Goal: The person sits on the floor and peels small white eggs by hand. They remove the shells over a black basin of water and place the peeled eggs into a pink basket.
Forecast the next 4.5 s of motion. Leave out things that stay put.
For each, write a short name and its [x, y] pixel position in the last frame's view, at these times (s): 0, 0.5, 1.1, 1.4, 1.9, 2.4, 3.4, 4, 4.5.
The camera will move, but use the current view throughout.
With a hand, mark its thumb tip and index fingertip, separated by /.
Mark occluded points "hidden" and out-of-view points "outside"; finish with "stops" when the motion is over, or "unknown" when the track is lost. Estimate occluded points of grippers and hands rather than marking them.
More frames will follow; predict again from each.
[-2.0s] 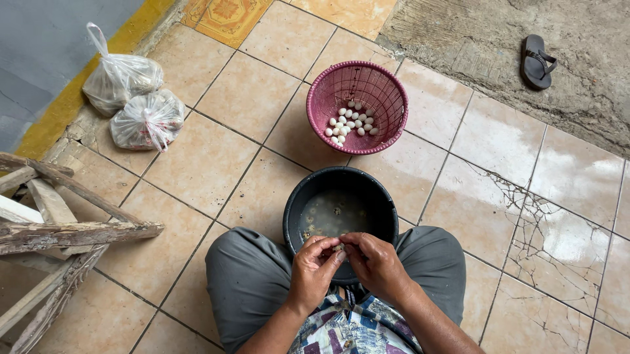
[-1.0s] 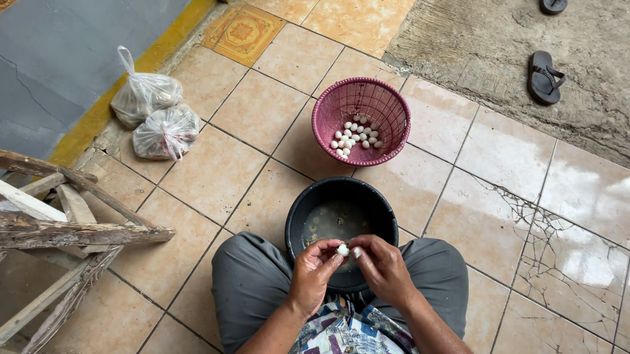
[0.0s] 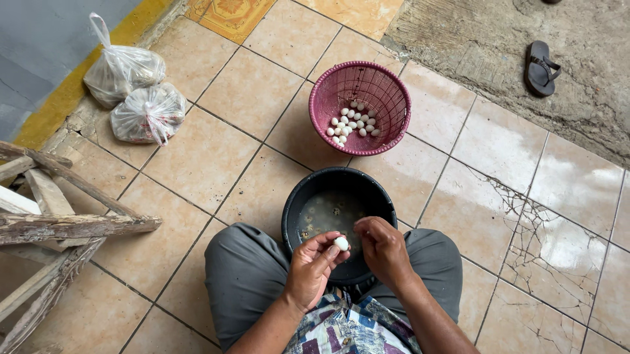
left hand: [336, 248]/[340, 236] [337, 248]/[337, 236] [329, 245]/[332, 233] [326, 245]/[333, 234] [338, 253]/[345, 245] [335, 250]/[343, 243] [337, 254]/[335, 246] [332, 249]/[340, 239] [343, 260]/[341, 249]
right hand: [367, 235]/[360, 231] [347, 241]/[345, 234] [353, 240]/[353, 237] [358, 237]/[354, 233] [349, 252]/[345, 245] [356, 243]/[352, 241] [344, 255]/[342, 244] [354, 243]/[351, 239] [345, 255]/[343, 249]

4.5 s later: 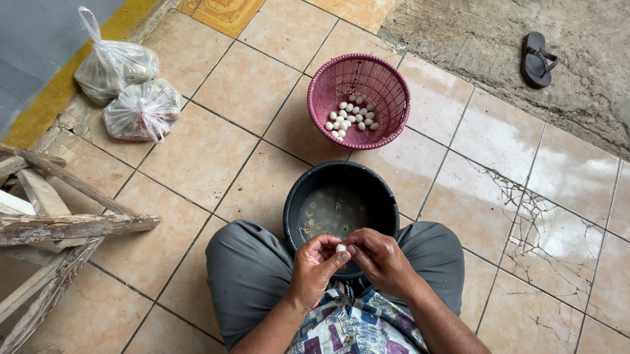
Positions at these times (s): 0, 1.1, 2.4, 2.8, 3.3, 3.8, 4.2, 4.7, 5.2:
small white egg: [341, 249] [340, 241] [331, 235] [332, 222] [332, 217] hidden hidden hidden hidden
left hand: [346, 254]/[344, 243] [335, 242]/[336, 235] [323, 235]/[331, 225] [327, 219]/[335, 219] [324, 213]/[331, 217] [323, 207]/[325, 203] [327, 206]/[330, 202] [336, 224]/[335, 215] [322, 213]/[323, 204]
right hand: [348, 248]/[346, 243] [356, 241]/[358, 232] [364, 224]/[357, 214] [341, 225]/[337, 216] [344, 212]/[338, 197] [322, 212]/[325, 199] [336, 213]/[339, 196] [348, 170]/[352, 161] [333, 226]/[335, 220]

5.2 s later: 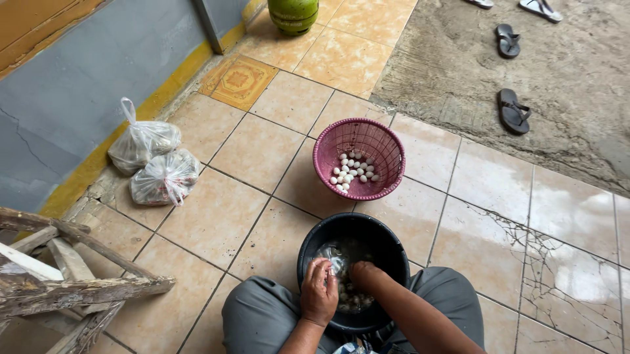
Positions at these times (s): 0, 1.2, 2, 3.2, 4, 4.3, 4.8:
left hand: [332, 266]/[332, 256] [338, 274]/[332, 263] [327, 265]/[323, 255] [354, 296]/[355, 280] [357, 300]/[356, 284] [355, 300]/[358, 283] [346, 294]/[355, 279]
right hand: [344, 278]/[345, 272] [321, 292]/[319, 287] [316, 306]/[315, 304] [367, 287]/[367, 282] [365, 294]/[364, 285] [366, 294]/[366, 287] [377, 281]/[370, 274]

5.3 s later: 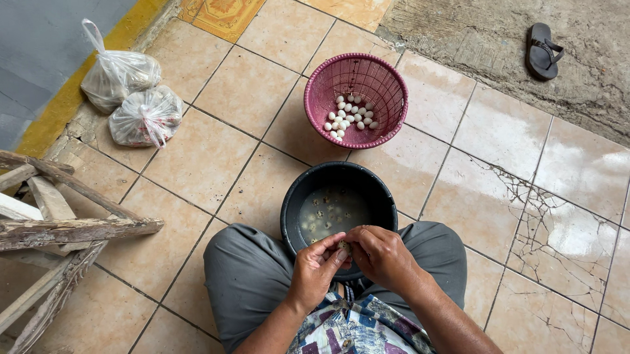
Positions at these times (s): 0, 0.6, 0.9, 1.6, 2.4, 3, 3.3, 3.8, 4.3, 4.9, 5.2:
small speckled egg: [345, 249] [335, 237] [337, 238] [343, 242] [340, 238] [345, 242] [337, 240] [337, 243] [342, 246] [337, 244] [335, 245]
left hand: [344, 252]/[346, 235] [333, 244]/[335, 228] [338, 248]/[340, 231] [343, 251]/[346, 235] [332, 243]/[335, 230] [339, 249]/[341, 235] [325, 242]/[334, 232] [325, 240]/[333, 237] [330, 241]/[339, 240] [343, 252]/[343, 232] [342, 254]/[341, 232]
right hand: [349, 245]/[348, 238] [358, 237]/[352, 231] [346, 242]/[347, 234] [350, 241]/[353, 234] [348, 239]/[344, 232] [350, 236]/[350, 231] [363, 223]/[353, 215] [344, 239]/[340, 240] [348, 239]/[345, 234] [361, 226]/[356, 220] [343, 245]/[341, 239]

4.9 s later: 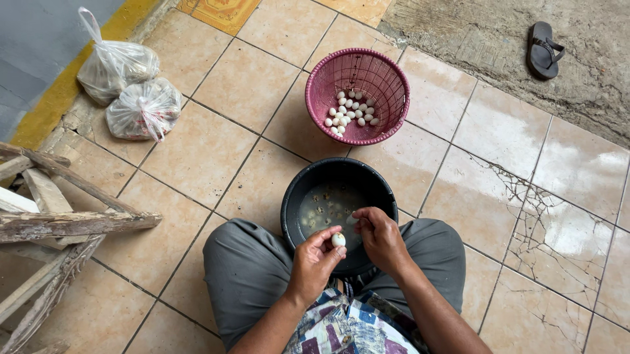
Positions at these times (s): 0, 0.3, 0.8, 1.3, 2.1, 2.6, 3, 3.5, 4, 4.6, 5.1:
small speckled egg: [338, 240] [335, 241] [338, 239] [338, 230] [329, 231] [333, 238] [338, 240] [335, 239] [345, 222] hidden hidden
left hand: [344, 248]/[343, 228] [342, 249]/[341, 227] [343, 248]/[340, 223] [324, 237]/[332, 224] [322, 229]/[334, 226] [330, 237]/[334, 234] [335, 243]/[341, 234] [341, 245]/[341, 233] [341, 243]/[329, 218] [326, 228]/[318, 210] [321, 215]/[314, 201]
right hand: [361, 222]/[356, 216] [343, 240]/[341, 235] [347, 237]/[349, 230] [348, 227]/[346, 223] [349, 236]/[344, 223] [339, 236]/[336, 231] [356, 220]/[353, 217] [342, 238]/[337, 231] [346, 211]/[338, 211] [330, 184]/[329, 177] [323, 231]/[331, 217]

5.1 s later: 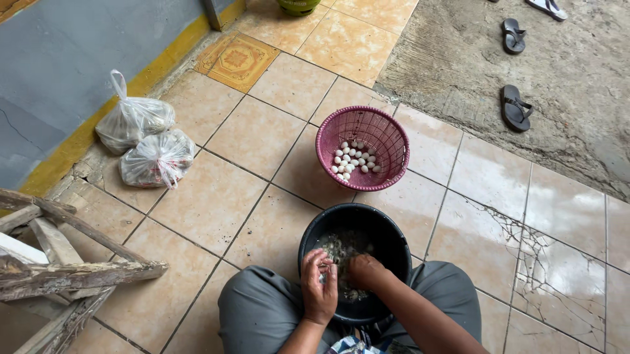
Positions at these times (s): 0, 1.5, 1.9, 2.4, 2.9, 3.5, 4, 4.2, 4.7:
left hand: [335, 261]/[327, 246] [346, 271]/[344, 262] [350, 274]/[351, 266] [341, 271]/[349, 262] [349, 276]/[353, 265] [346, 277]/[355, 266] [345, 274]/[348, 266] [347, 278]/[347, 268] [353, 283]/[351, 275]
right hand: [334, 277]/[342, 262] [343, 274]/[343, 266] [344, 273]/[347, 267] [360, 255]/[358, 252] [349, 278]/[348, 271] [348, 272]/[349, 269] [353, 272]/[351, 265] [347, 274]/[345, 270] [351, 277]/[350, 271]

